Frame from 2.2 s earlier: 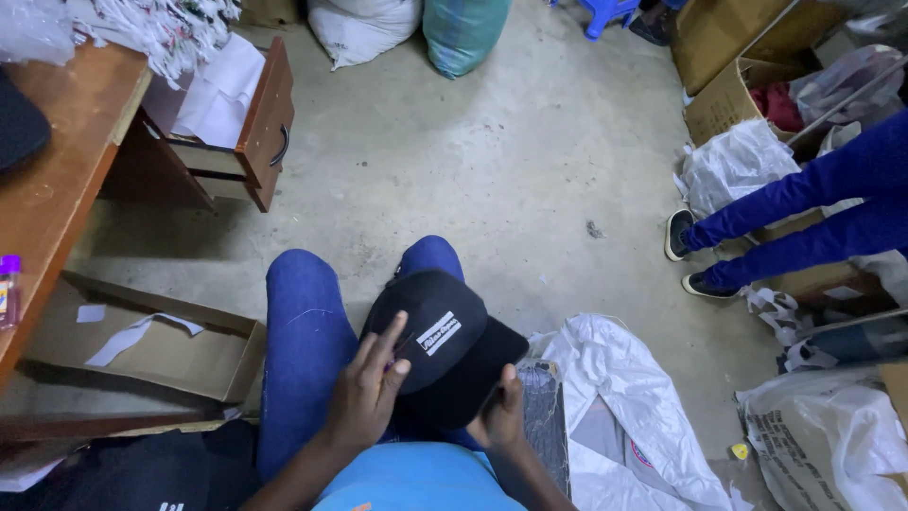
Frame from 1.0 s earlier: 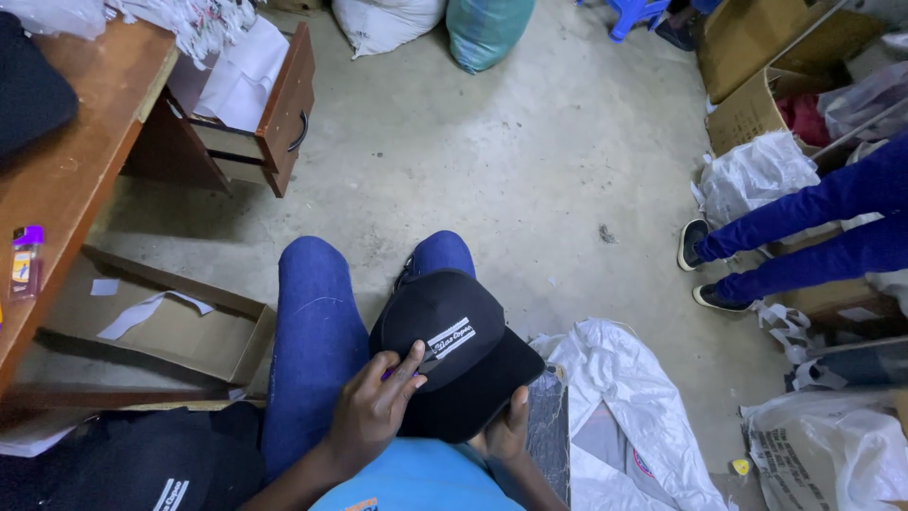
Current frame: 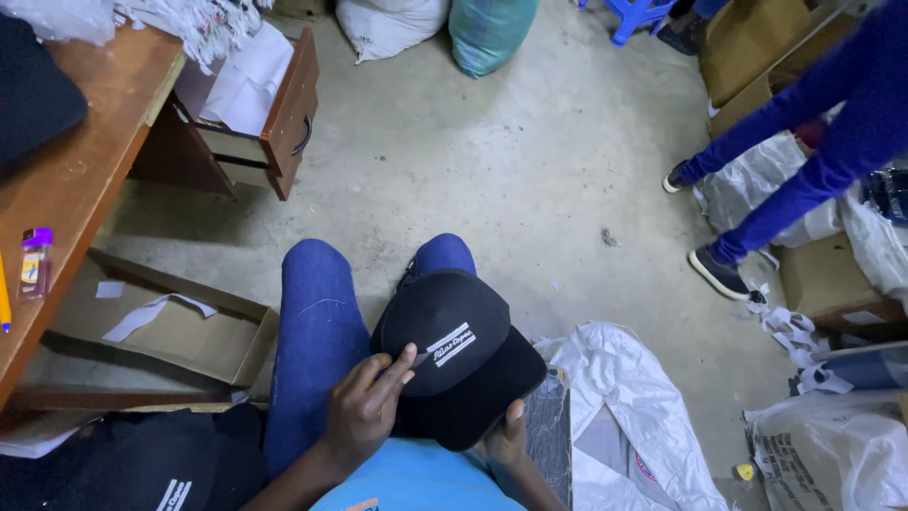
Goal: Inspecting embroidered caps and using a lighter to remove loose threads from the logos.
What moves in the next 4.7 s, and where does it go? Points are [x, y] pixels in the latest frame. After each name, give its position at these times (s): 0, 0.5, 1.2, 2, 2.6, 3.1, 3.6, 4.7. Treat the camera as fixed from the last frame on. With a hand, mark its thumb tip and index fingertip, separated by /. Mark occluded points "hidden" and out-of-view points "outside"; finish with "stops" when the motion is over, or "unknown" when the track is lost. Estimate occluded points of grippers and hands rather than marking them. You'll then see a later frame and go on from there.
black cap with white embroidered logo: [453, 356] [456, 354] [453, 354] [458, 350] [461, 353] [457, 359] [455, 343] [500, 403]
purple-handled thread snips: [407, 365] [427, 371] [420, 377] [416, 367] [417, 368] [403, 376] hidden [387, 465]
left hand: [400, 377]/[410, 346] [429, 381]/[434, 344] [437, 390]/[437, 350] [423, 379]/[427, 347] [422, 378]/[428, 349] [415, 381]/[418, 350] [455, 447]/[440, 350] [428, 481]/[437, 458]
right hand: [515, 409]/[486, 378] [470, 448]/[467, 382] [445, 454]/[460, 384] [459, 445]/[457, 394] [470, 437]/[456, 403] [486, 427]/[462, 409] [496, 411]/[466, 397] [535, 368]/[582, 332]

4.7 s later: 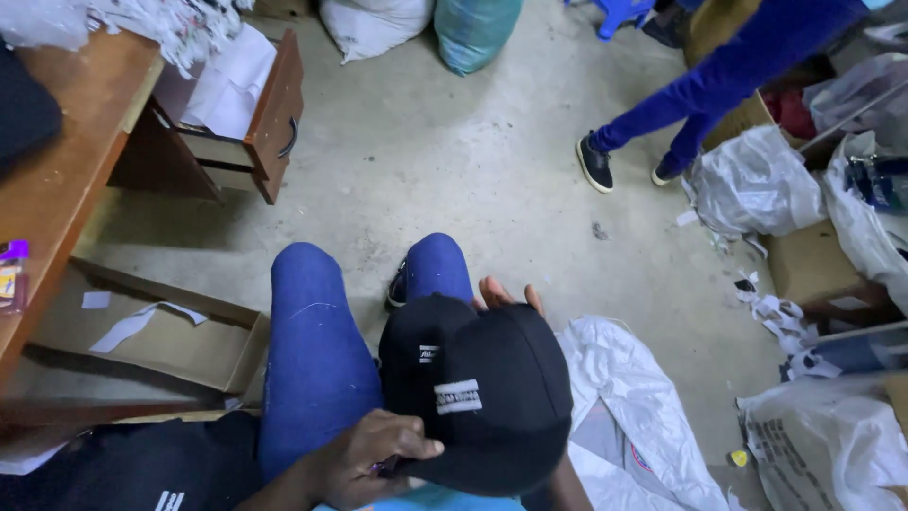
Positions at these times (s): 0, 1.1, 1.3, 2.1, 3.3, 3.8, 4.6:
black cap with white embroidered logo: [494, 400] [429, 397] [430, 401] [430, 393] [431, 405] stops
purple-handled thread snips: [382, 467] [341, 359] [340, 373] [425, 407] [423, 419] [421, 418] [425, 410]
left hand: [423, 481]/[431, 458] [361, 381]/[363, 358] [360, 383]/[353, 359] [417, 420]/[426, 382] [409, 433]/[424, 395] [407, 432]/[422, 395] [404, 427]/[425, 393]
right hand: [529, 364]/[574, 327] [478, 394]/[487, 399] [472, 399]/[470, 386] [478, 401]/[475, 378] [474, 417]/[473, 390] stops

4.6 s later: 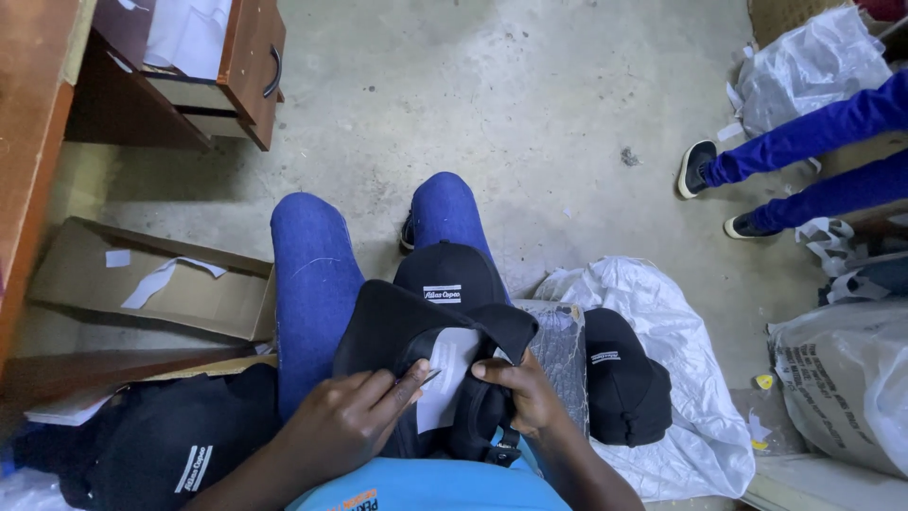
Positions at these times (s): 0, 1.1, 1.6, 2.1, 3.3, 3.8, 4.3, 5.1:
black cap with white embroidered logo: [434, 366] [435, 344] [417, 370] [406, 363] [427, 330] [425, 334] [427, 337] [425, 392]
purple-handled thread snips: [423, 380] [429, 372] [330, 333] hidden [423, 375] [426, 380] [432, 372] [426, 383]
left hand: [402, 399]/[422, 364] [427, 387]/[421, 343] [307, 340]/[343, 311] [332, 404]/[348, 381] [422, 385]/[422, 338] [423, 387]/[422, 341] [428, 393]/[425, 343] [412, 412]/[428, 369]
right hand: [482, 375]/[480, 345] [491, 356]/[482, 343] [472, 414]/[470, 425] [466, 391]/[466, 404] [496, 331]/[469, 328] [504, 335]/[473, 325] [504, 346]/[482, 332] [474, 354]/[459, 338]

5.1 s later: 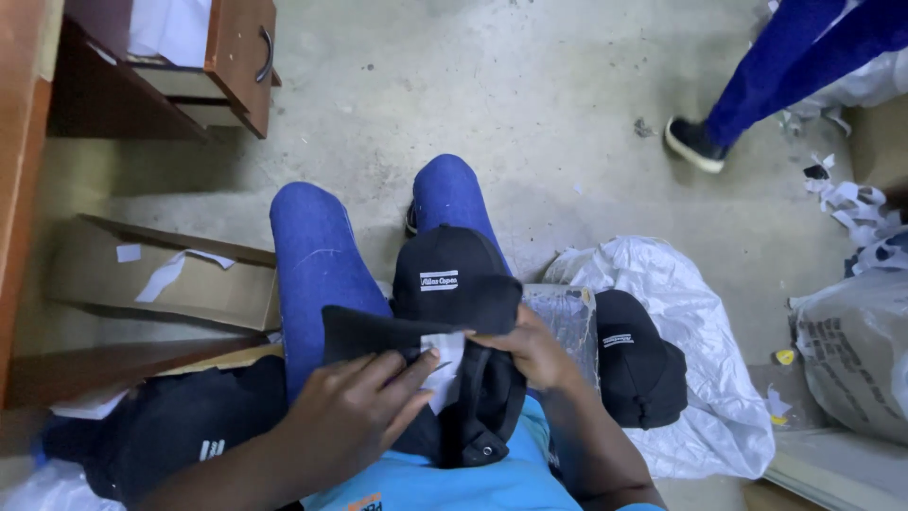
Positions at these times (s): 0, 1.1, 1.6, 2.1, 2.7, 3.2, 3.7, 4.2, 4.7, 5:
purple-handled thread snips: [431, 369] [414, 363] [415, 364] [417, 365] [414, 365] [419, 362] [418, 362] [417, 361] [406, 356] [420, 358]
left hand: [418, 399]/[432, 355] [410, 379]/[413, 349] [411, 379]/[414, 349] [414, 379]/[411, 348] [406, 380]/[418, 346] [410, 379]/[415, 347] [395, 378]/[410, 348] [386, 379]/[411, 344] [402, 376]/[411, 345] [390, 374]/[415, 341]
right hand: [482, 336]/[466, 320] [472, 350]/[460, 314] [473, 350]/[463, 318] [473, 351]/[465, 319] stops

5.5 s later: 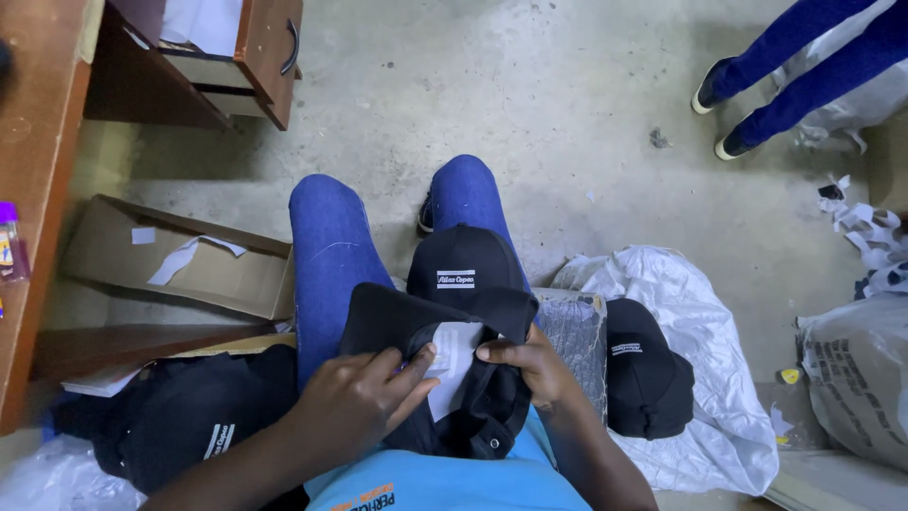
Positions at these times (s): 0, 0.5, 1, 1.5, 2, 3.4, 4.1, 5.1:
purple-handled thread snips: [416, 368] [417, 369] [415, 371] [426, 369] [430, 379] [426, 370] [420, 371] [433, 372]
left hand: [424, 385]/[425, 352] [433, 387]/[431, 350] [431, 388]/[432, 350] [423, 390]/[427, 355] [423, 394]/[431, 361] [401, 388]/[422, 364] [395, 388]/[426, 358] [423, 392]/[433, 354]

